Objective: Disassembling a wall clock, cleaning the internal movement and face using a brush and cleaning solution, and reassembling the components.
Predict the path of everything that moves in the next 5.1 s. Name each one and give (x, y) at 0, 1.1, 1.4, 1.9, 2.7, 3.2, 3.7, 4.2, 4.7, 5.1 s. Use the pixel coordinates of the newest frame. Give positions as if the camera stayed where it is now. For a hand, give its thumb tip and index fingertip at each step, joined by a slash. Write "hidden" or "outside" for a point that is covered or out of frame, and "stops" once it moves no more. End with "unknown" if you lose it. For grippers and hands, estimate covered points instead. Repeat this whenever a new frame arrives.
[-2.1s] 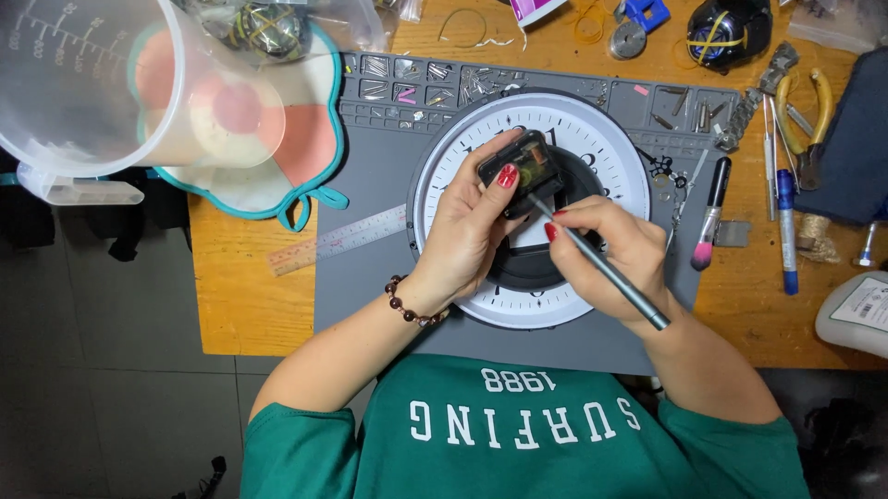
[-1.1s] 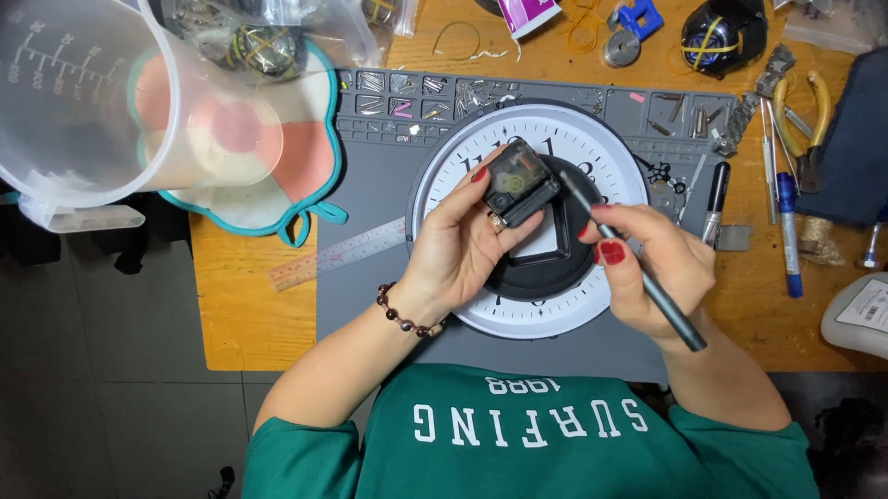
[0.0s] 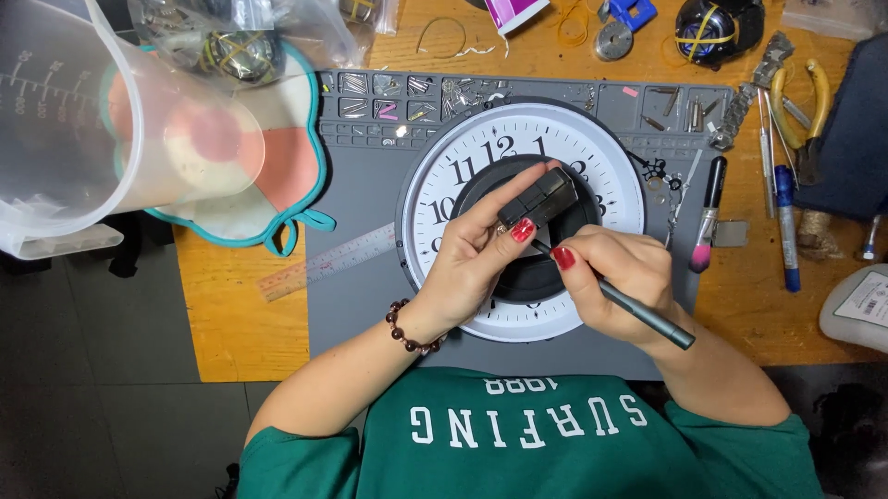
black square clock movement: (538, 202) (527, 213) (526, 217) (521, 212) (508, 202) (527, 204) (502, 195) (498, 205) stops
dark grey precision screwdriver: (615, 294) (591, 278) (593, 278) (562, 294) (551, 309) (600, 280) (557, 305) (551, 304) (549, 287) (543, 305)
left hand: (536, 226)/(540, 164) (497, 198)/(527, 178) (496, 196)/(527, 179) (489, 191)/(517, 172) (483, 201)/(494, 168) (502, 203)/(521, 166) (457, 178)/(500, 151) (453, 179)/(495, 161) (451, 172)/(489, 164) (450, 172)/(488, 164)
right hand: (566, 239)/(558, 263) (557, 246)/(550, 263) (559, 248)/(552, 264) (530, 271)/(528, 272) (521, 284)/(519, 281) (567, 247)/(556, 263) (538, 299)/(528, 275) (536, 287)/(524, 273) (530, 266)/(514, 263) (524, 286)/(514, 276)

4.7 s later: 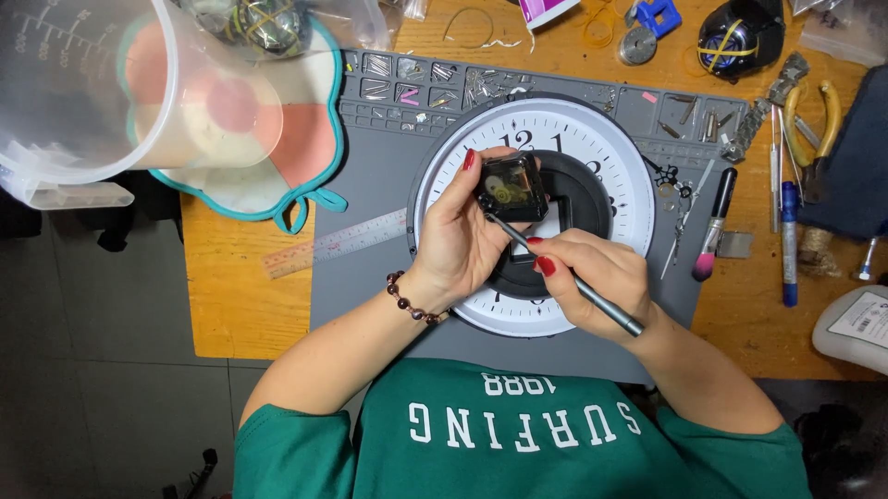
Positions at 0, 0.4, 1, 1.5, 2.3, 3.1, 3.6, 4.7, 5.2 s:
black square clock movement: (511, 187) (514, 186) (516, 191) (513, 189) (509, 188) (532, 178) (535, 178) (554, 190) (635, 192)
dark grey precision screwdriver: (566, 274) (560, 291) (562, 282) (566, 287) (542, 283) (591, 272) (775, 195) (813, 129) (813, 129)
left hand: (475, 155)/(512, 151) (474, 154)/(512, 150) (480, 163)/(514, 156) (473, 156)/(512, 151) (470, 164)/(505, 159) (505, 171)/(522, 139) (503, 168)/(532, 137) (499, 158)/(558, 147) (567, 229)/(568, 166)
right hand: (549, 252)/(532, 249) (542, 271)/(532, 261) (545, 255)/(528, 255) (550, 264)/(536, 257) (524, 262)/(514, 258) (575, 243)/(566, 237) (773, 147)/(752, 132) (616, 218)/(653, 152) (695, 213)/(654, 134)

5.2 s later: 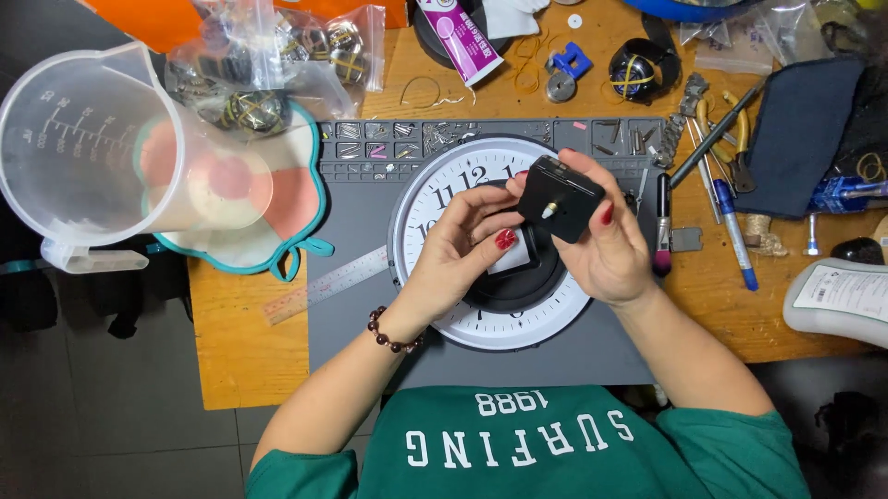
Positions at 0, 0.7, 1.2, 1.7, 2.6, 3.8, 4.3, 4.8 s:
black square clock movement: (559, 198) (509, 196) (492, 209) (476, 205) (489, 217) (503, 230) (506, 230) (513, 243)
pink-bristled brush with black handle: (663, 225) (663, 225) (663, 225) (665, 223) (559, 219) (570, 272) (593, 224) (582, 241)
left hand: (512, 237)/(507, 187) (488, 217)/(482, 206) (462, 205)/(466, 206) (469, 205)/(491, 180) (450, 194)/(501, 176) (470, 208)/(514, 186) (467, 203)/(517, 188) (486, 217)/(530, 202)
right hand: (605, 206)/(565, 151) (540, 210)/(527, 197) (568, 223)/(566, 223) (669, 213)/(682, 194) (558, 216)/(558, 213) (562, 269)/(559, 274) (621, 222)/(599, 215) (592, 239)/(580, 240)

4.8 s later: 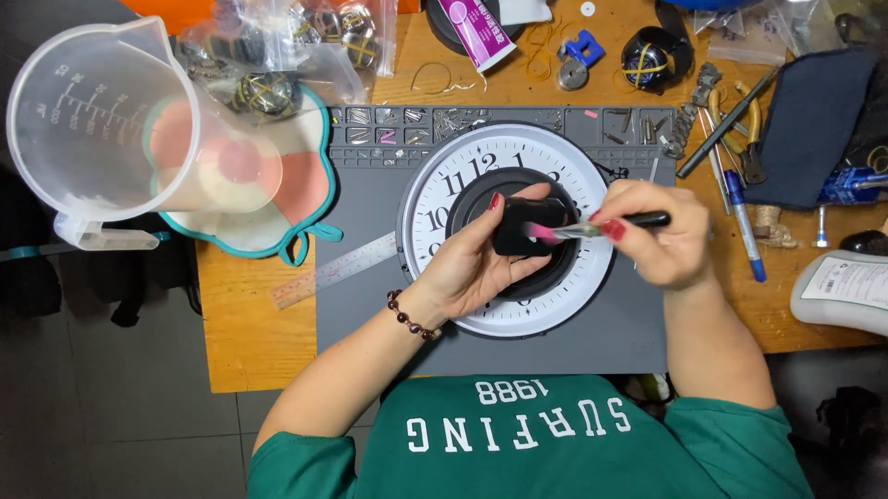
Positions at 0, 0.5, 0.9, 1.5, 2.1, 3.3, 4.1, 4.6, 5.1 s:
black square clock movement: (529, 227) (522, 221) (513, 212) (505, 204) (505, 200) (511, 210) (493, 225) (507, 233) (499, 204)
pink-bristled brush with black handle: (597, 227) (599, 215) (597, 218) (627, 184) (580, 229) (604, 203) (620, 211) (589, 252) (667, 193)
left hand: (502, 200)/(546, 187) (492, 193)/(538, 182) (475, 184)/(528, 168) (470, 175)/(522, 169) (467, 176)/(511, 159) (482, 190)/(516, 165) (465, 185)/(521, 201) (499, 202)/(527, 198) (467, 176)/(524, 168)
right hand: (609, 223)/(597, 224) (619, 222)/(605, 209) (603, 212)/(595, 210) (654, 183)/(637, 176) (601, 229)/(584, 218) (631, 204)/(614, 195) (656, 201)/(631, 201) (591, 259)/(589, 249) (697, 187)/(680, 187)

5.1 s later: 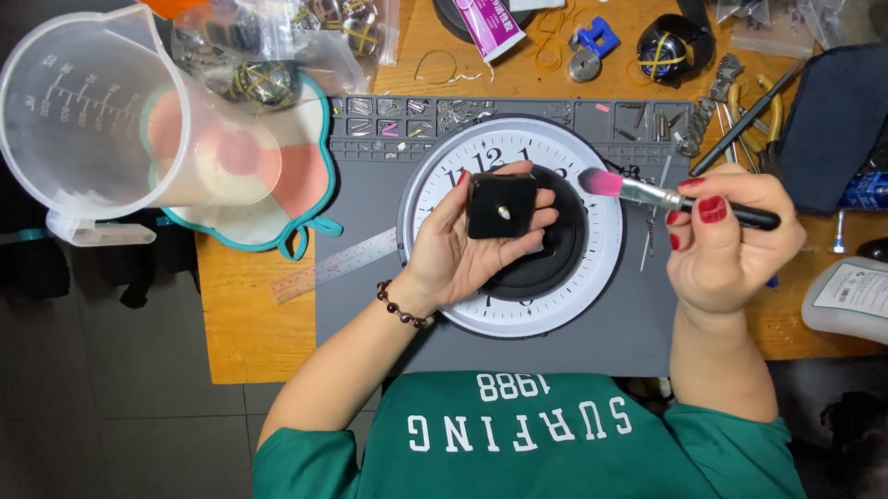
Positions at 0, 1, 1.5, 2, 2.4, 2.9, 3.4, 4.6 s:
black square clock movement: (501, 205) (461, 233) (496, 216) (501, 192) (485, 185) (493, 185) (492, 184) (503, 199)
pink-bristled brush with black handle: (679, 201) (621, 219) (600, 237) (641, 205) (594, 201) (566, 254) (552, 242) (588, 220)
left hand: (468, 175)/(528, 168) (430, 185)/(495, 199) (477, 189)/(511, 189) (480, 195)/(494, 160) (449, 180)/(476, 145) (471, 188)/(484, 146) (471, 190)/(488, 146) (432, 168)/(505, 163)
right hand: (711, 196)/(693, 194) (653, 226)/(635, 213) (627, 245)/(611, 225) (675, 214)/(657, 196) (601, 217)/(603, 197) (570, 253)/(562, 246) (550, 251)/(543, 240) (593, 233)/(591, 214)

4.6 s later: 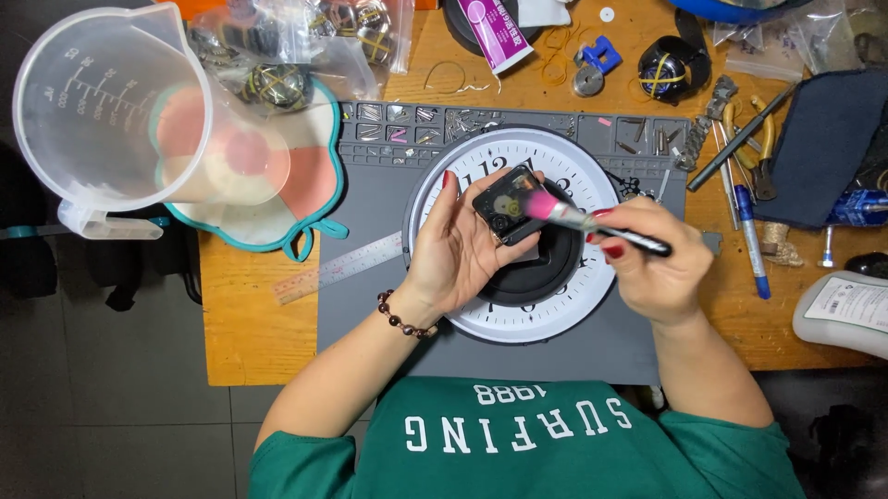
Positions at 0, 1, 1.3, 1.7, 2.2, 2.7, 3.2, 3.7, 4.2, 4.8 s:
black square clock movement: (512, 204) (372, 184) (385, 183) stops
pink-bristled brush with black handle: (595, 226) (684, 202) (651, 200) (652, 184) (695, 177) (754, 197) (604, 218) (617, 213) (638, 206) (609, 226)
round black clock back cover: (516, 238) (516, 238) (516, 238) (521, 240) (542, 230) (549, 186) (556, 187) (547, 175) (527, 166) (530, 174)
left hand: (445, 172)/(514, 169) (361, 151)/(366, 154) (373, 156)/(378, 153) (523, 240)/(516, 185) (525, 210)/(524, 171) (513, 211)/(482, 168) (509, 206)/(499, 177) (516, 227)/(503, 204) (497, 218)/(477, 194) (502, 223)/(485, 202)
right hand: (600, 238)/(597, 220) (716, 188)/(691, 189) (671, 186)/(656, 181) (671, 172)/(654, 171) (724, 178)/(705, 170) (793, 212)/(780, 196) (595, 221)/(593, 209) (625, 208)/(622, 202) (633, 228)/(647, 213) (614, 226)/(617, 226)

